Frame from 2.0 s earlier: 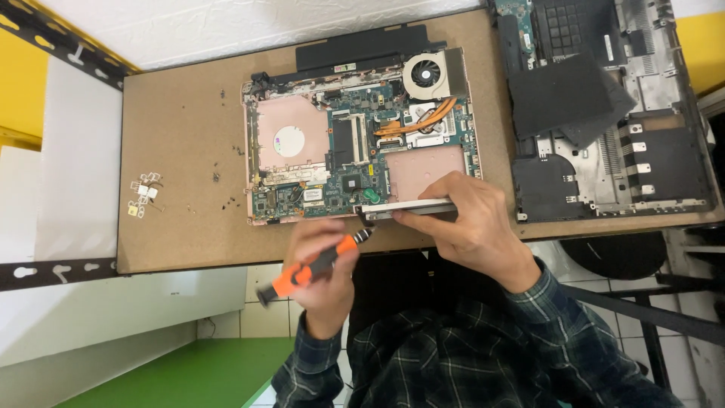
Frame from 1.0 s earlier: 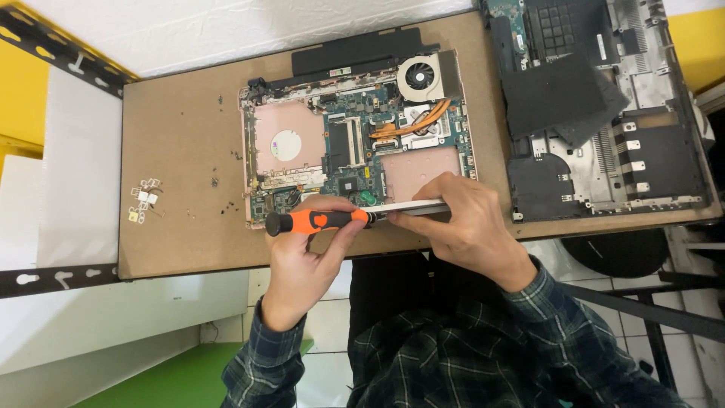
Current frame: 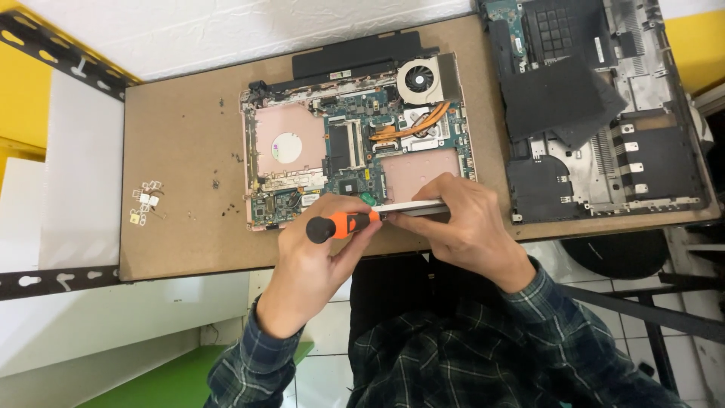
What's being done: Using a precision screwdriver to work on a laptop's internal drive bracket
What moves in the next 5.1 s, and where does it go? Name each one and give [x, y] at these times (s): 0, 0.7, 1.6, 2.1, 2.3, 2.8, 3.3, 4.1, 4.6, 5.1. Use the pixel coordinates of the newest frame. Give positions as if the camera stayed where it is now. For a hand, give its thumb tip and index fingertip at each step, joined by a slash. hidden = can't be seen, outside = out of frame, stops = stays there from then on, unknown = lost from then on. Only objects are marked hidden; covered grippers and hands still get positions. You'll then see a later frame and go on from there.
left hand: [370, 221]/[372, 209] [368, 227]/[369, 208] [367, 226]/[361, 204] [369, 219]/[351, 192] [359, 223]/[354, 207] [359, 223]/[358, 199] [368, 222]/[349, 197] [352, 228]/[358, 216] [367, 225]/[357, 215] [379, 221]/[370, 212]
right hand: [410, 209]/[400, 223] [412, 208]/[402, 222] [413, 207]/[400, 219] [414, 206]/[399, 219] [414, 207]/[399, 222] [415, 205]/[400, 218] [412, 205]/[403, 222] [433, 197]/[390, 211] [420, 199]/[391, 211] [410, 206]/[403, 222]

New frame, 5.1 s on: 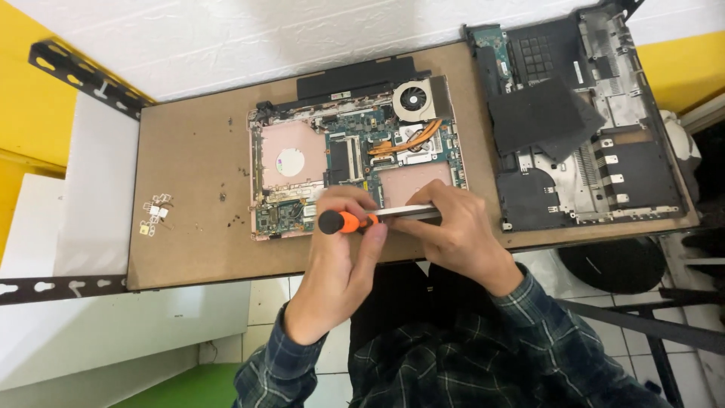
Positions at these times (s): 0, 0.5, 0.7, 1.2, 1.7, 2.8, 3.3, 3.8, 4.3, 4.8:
orange and black precision screwdriver: [352, 222] [344, 217] [357, 212] [368, 213] [361, 219] [365, 218] [364, 222] [353, 216] [369, 217] [368, 217]
left hand: [373, 224]/[365, 215] [372, 217]/[355, 206] [374, 220]/[353, 185] [384, 222]/[365, 184] [378, 223]/[362, 190] [383, 222]/[375, 197] [382, 220]/[377, 207] [362, 219]/[370, 206] [380, 220]/[377, 204] [388, 220]/[385, 207]
right hand: [403, 213]/[397, 228] [405, 210]/[396, 225] [407, 212]/[395, 225] [406, 213]/[399, 228] [404, 215]/[397, 228] [404, 214]/[399, 228] [418, 209]/[396, 219] [417, 204]/[386, 215] [419, 206]/[392, 216] [419, 205]/[397, 218]

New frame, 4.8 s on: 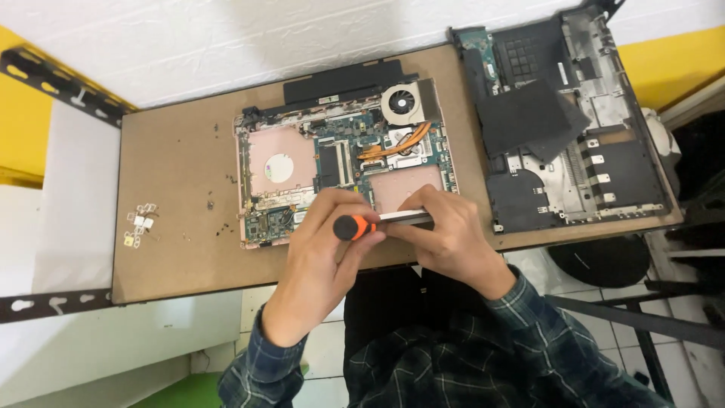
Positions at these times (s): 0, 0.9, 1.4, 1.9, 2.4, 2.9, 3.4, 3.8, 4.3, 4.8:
orange and black precision screwdriver: [359, 227] [369, 232] [348, 235] [344, 224] [330, 238] [284, 246] [312, 240] [301, 249] [326, 244] [326, 243]
left hand: [379, 228]/[376, 216] [385, 240]/[378, 219] [351, 230]/[363, 234] [355, 231]/[366, 233] [367, 245]/[355, 214] [300, 247]/[311, 221] [347, 235]/[333, 213] [328, 251]/[333, 237] [349, 244]/[339, 230] [348, 239]/[339, 226]
right hand: [410, 212]/[389, 225] [409, 214]/[389, 230] [411, 210]/[378, 227] [419, 216]/[380, 227] [394, 228]/[380, 238] [393, 227]/[386, 236] [392, 227]/[388, 240] [405, 217]/[378, 228] [395, 222]/[389, 235] [397, 222]/[389, 235]

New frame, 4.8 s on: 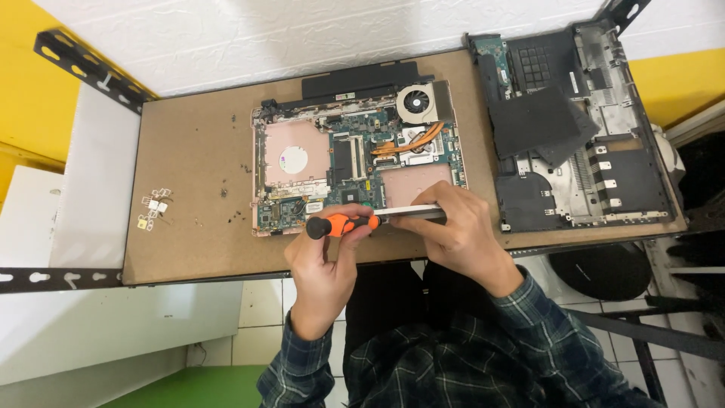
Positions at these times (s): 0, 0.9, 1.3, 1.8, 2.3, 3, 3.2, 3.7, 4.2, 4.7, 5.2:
orange and black precision screwdriver: [344, 226] [380, 200] [359, 197] [372, 209] [363, 210] [343, 227] [349, 235] [364, 228] [366, 228] [363, 224] [357, 228]
slim silver drive with metal bracket: [408, 213] [412, 209] [409, 209] [408, 210] [406, 211] [408, 216] [409, 216] [418, 218] stops
left hand: [365, 223]/[358, 210] [402, 210]/[395, 198] [380, 208]/[385, 188] [393, 219]/[389, 208] [384, 212]/[387, 215] [382, 231]/[365, 192] [385, 229]/[381, 212] [403, 229]/[381, 215] stops
right hand: [411, 212]/[402, 225] [413, 207]/[404, 223] [414, 205]/[403, 222] [414, 208]/[405, 225] [412, 209]/[403, 225] [408, 217]/[407, 226] [422, 227]/[430, 214] [456, 221]/[431, 194] [470, 220]/[430, 202] [466, 216]/[471, 201] [466, 219]/[462, 218]

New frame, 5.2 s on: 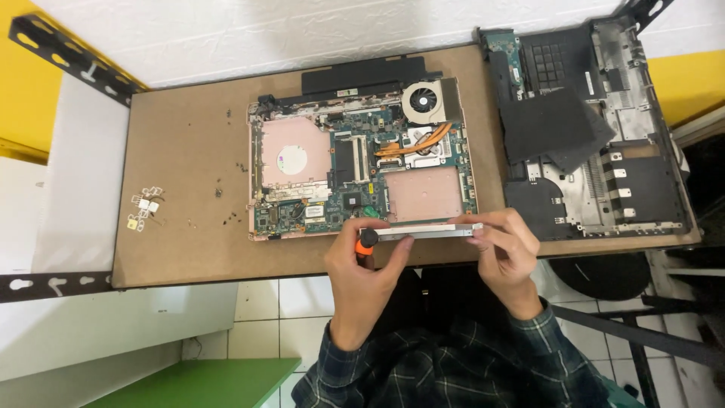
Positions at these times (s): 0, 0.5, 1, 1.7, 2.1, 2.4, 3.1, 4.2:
orange and black precision screwdriver: [365, 247] [260, 238] [186, 234] [212, 247] stops
slim silver drive with metal bracket: [426, 231] [429, 226] [426, 223] [429, 227] [427, 227] [422, 231] [406, 244] [426, 230]
left hand: [411, 238]/[389, 231] [294, 233]/[258, 208] [187, 243]/[183, 226] [162, 234]/[172, 228] [176, 229]/[185, 231] [180, 238]/[184, 236] [454, 237]/[451, 246] [468, 230]/[474, 231]
right hand: [478, 232]/[474, 232] [469, 221]/[474, 235] [468, 221]/[470, 225] [467, 221]/[471, 229] [468, 222]/[472, 229] [479, 221]/[466, 238] [466, 243]/[453, 240] [481, 234]/[473, 235]

